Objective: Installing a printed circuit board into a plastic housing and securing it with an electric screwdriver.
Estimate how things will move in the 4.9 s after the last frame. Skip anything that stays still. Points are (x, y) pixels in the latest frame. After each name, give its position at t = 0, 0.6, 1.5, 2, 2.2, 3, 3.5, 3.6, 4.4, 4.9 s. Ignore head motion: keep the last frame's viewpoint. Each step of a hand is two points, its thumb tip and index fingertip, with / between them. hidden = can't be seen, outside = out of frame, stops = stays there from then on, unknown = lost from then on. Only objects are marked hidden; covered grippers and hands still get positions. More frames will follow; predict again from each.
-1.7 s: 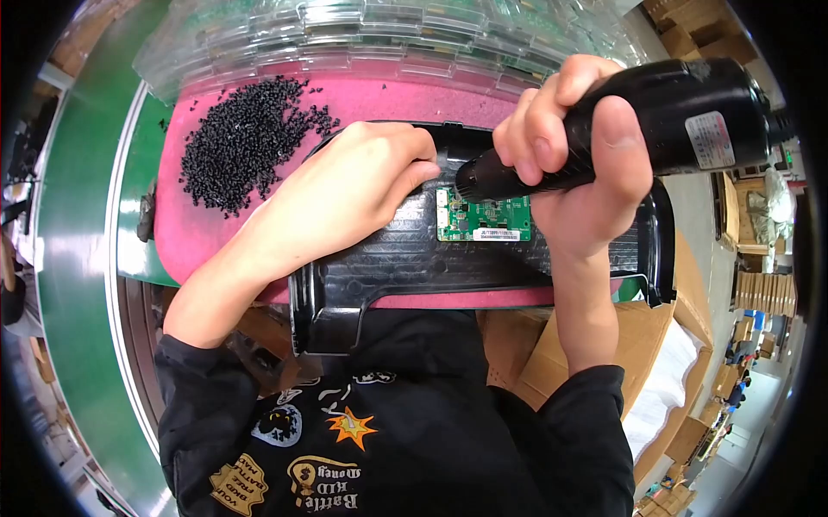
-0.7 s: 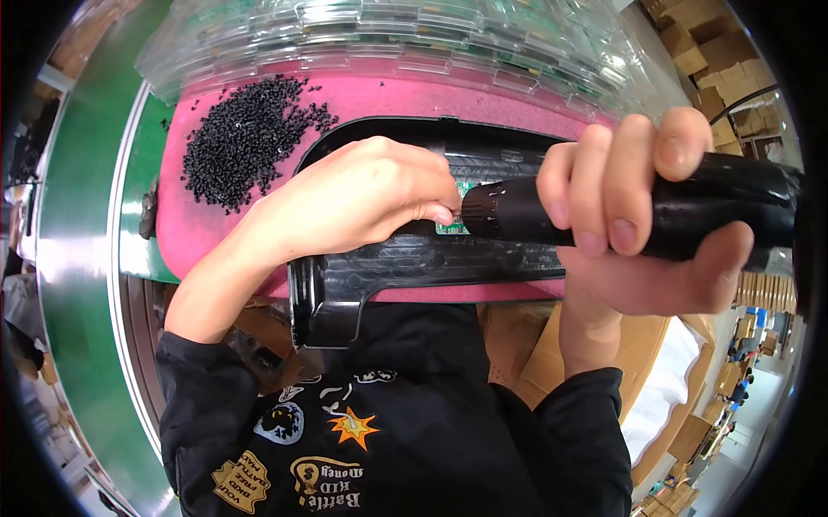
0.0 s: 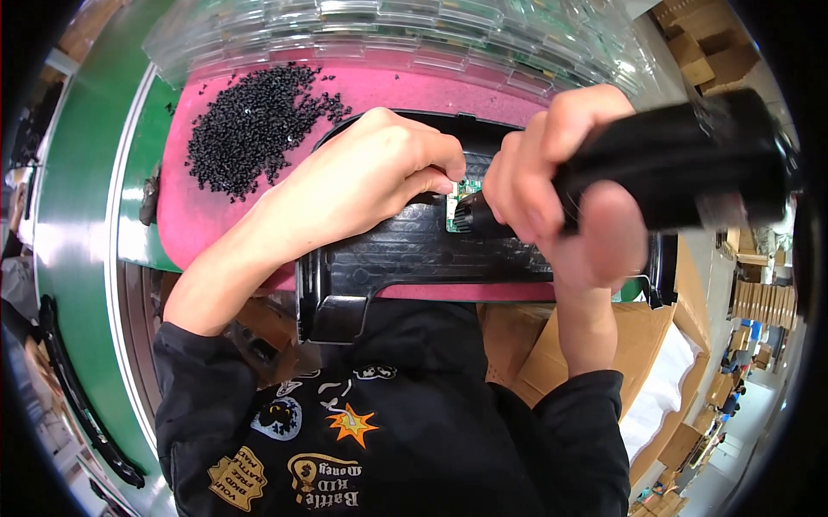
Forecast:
black electric screwdriver: (634, 171) (644, 228) (677, 213) (679, 198) (638, 168) (613, 140) stops
black plastic housing with circuit board: (472, 243) (472, 243) (472, 243) (486, 225) (487, 234) (517, 256) (56, 140) (43, 168) (57, 238) hidden
left hand: (448, 183)/(446, 168) (448, 226)/(466, 191) (410, 107)/(400, 97) (402, 115)/(411, 101) (397, 148)/(402, 122) (374, 210)/(358, 196) (95, 286)/(75, 252) (92, 307)/(67, 261) (68, 202)/(53, 209) (371, 243)/(393, 235)
right hand: (657, 234)/(565, 142) (736, 331)/(690, 189) (708, 223)/(658, 170) (685, 215)/(634, 154) (692, 128)/(661, 122) (747, 399)/(774, 363) unknown

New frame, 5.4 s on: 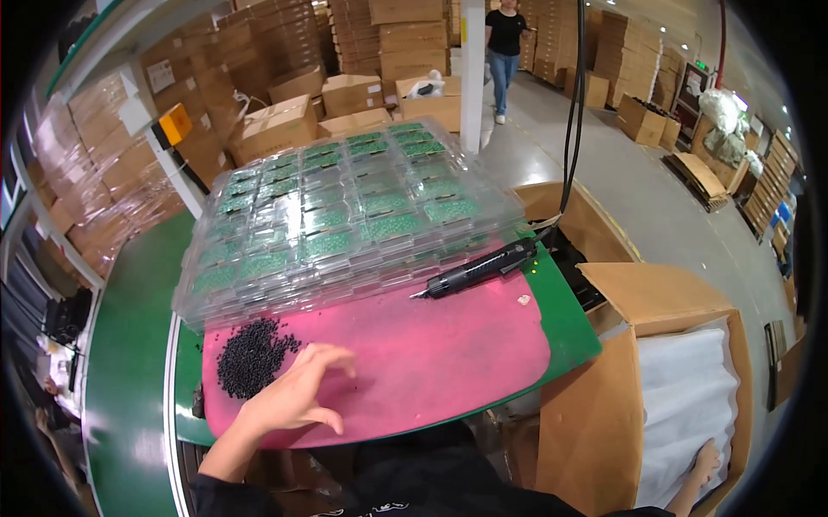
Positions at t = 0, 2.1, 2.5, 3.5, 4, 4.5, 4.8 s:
white foam sheet: (683, 411) (702, 474) (690, 473) outside hidden hidden hidden
left hand: (354, 417)/(354, 357) (347, 352)/(360, 344) (382, 365)/(398, 358) (468, 482)/(479, 485) (550, 451)/(563, 453) (516, 424)/(525, 424) (447, 408)/(454, 406)
right hand: (713, 442)/(713, 462) (705, 469)/(716, 456) (730, 450)/(728, 449) unknown

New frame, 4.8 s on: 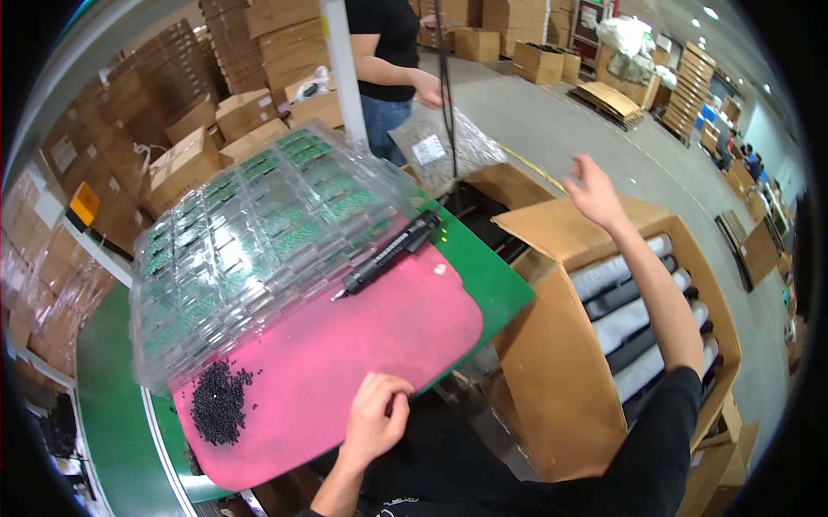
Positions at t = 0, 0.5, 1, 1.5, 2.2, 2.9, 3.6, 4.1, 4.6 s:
clear bag of metal parts: (446, 149) (446, 149) (449, 177) (506, 171) (634, 345) hidden hidden hidden hidden
left hand: (402, 394)/(407, 390) (426, 408)/(428, 399) (429, 410)/(432, 398) (430, 406)/(433, 392) (592, 409)/(577, 354) outside/(187, 514) outside unknown
right hand: (565, 180)/(574, 157) (449, 123)/(466, 114) (462, 142)/(469, 148) (515, 105)/(527, 113) (738, 215)/(733, 228) unknown

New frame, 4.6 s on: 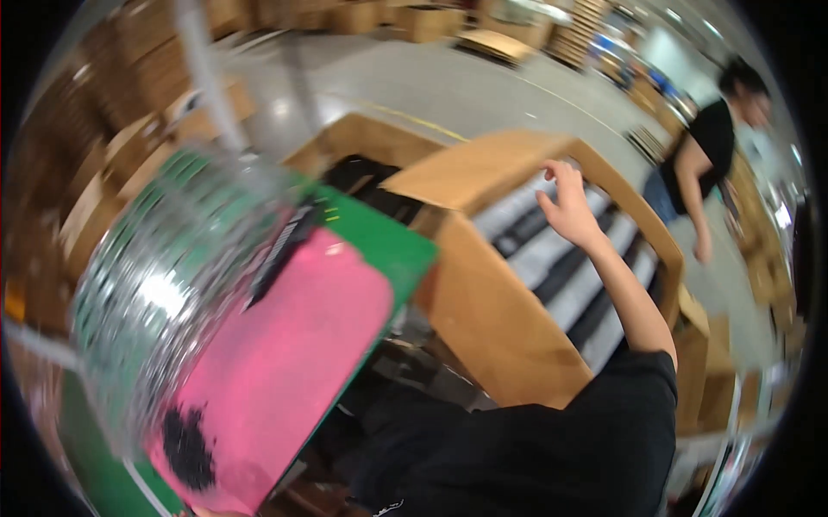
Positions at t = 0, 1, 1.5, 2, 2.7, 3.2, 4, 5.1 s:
black plastic housing: hidden (609, 278) (677, 237) (461, 153) (299, 386) (289, 383) (295, 380) (295, 380)
green circuit board: hidden hidden hidden hidden hidden hidden (204, 384) (286, 392)
left hand: (187, 508)/outside (321, 502)/(302, 498) outside (429, 463)/(409, 443) (254, 384)/(239, 376) (246, 379)/(234, 372) (222, 384)/(210, 363) (294, 429)/(267, 396)
right hand: (543, 195)/(544, 167) (609, 249)/(611, 237) (688, 155)/(685, 144) (562, 88)/(535, 61) (162, 293)/(143, 288) (126, 296)/(116, 276) (257, 366)/(211, 372) (330, 380)/(297, 356)

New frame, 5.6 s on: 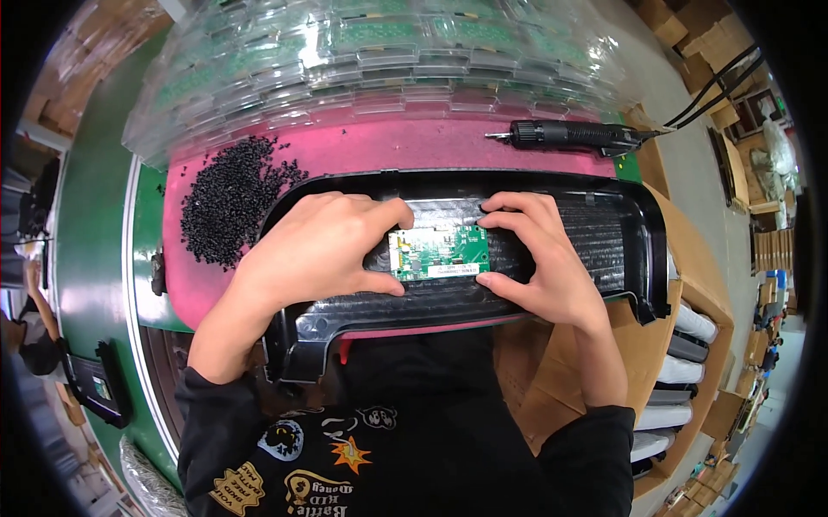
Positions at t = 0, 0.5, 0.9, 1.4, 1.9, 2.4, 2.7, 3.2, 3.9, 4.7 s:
black electric screwdriver: (569, 136) (569, 136) (569, 136) (574, 135) (589, 89) (603, 238) (621, 312) (600, 339) (644, 243) (610, 175)
left hand: (391, 286)/(401, 221) (391, 285)/(401, 223) (384, 198)/(367, 169) (296, 180)/(301, 161) (306, 146)/(307, 133) (400, 234)/(403, 216) (402, 232)/(397, 225) (415, 272)/(405, 244) (386, 202)/(377, 196) (395, 247)/(392, 236)
right hand: (489, 277)/(490, 224) (490, 280)/(486, 225) (534, 236)/(555, 180) (618, 126)/(623, 116) (615, 64)/(596, 54) (767, 241)/(701, 122) unknown

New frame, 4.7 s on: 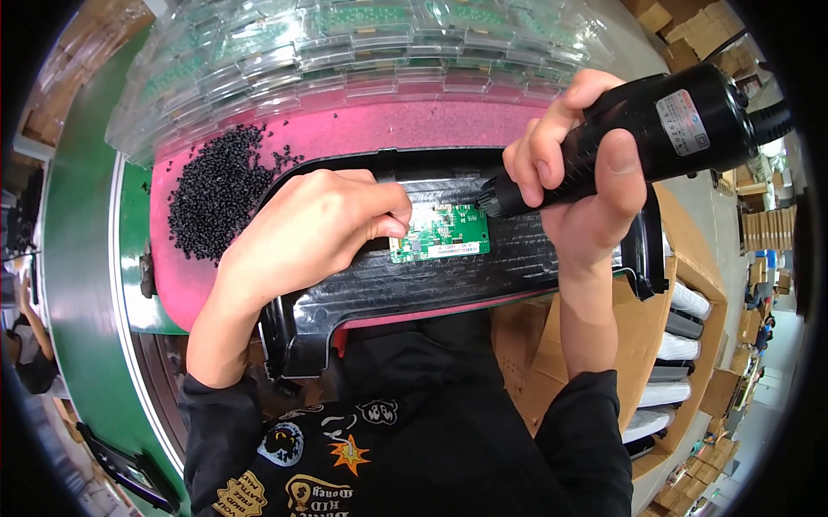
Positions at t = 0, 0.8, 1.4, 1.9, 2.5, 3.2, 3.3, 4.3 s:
black electric screwdriver: (621, 142) (626, 281) (598, 311) (549, 161) (500, 103) (526, 277) (514, 276) (545, 282)
left hand: (394, 229)/(390, 219) (409, 221)/(411, 225) (413, 222)/(417, 227) (370, 191)/(372, 183) (362, 196)/(368, 180) (398, 233)/(395, 211) (398, 234)/(394, 211) (395, 245)/(388, 211)
right hand: (625, 139)/(564, 89) (754, 388)/(762, 238) (727, 445)/(764, 270) (587, 163)/(497, 78) (408, 137)/(403, 82) (719, 430)/(695, 197) (710, 432)/(684, 194) (712, 434)/(701, 204)

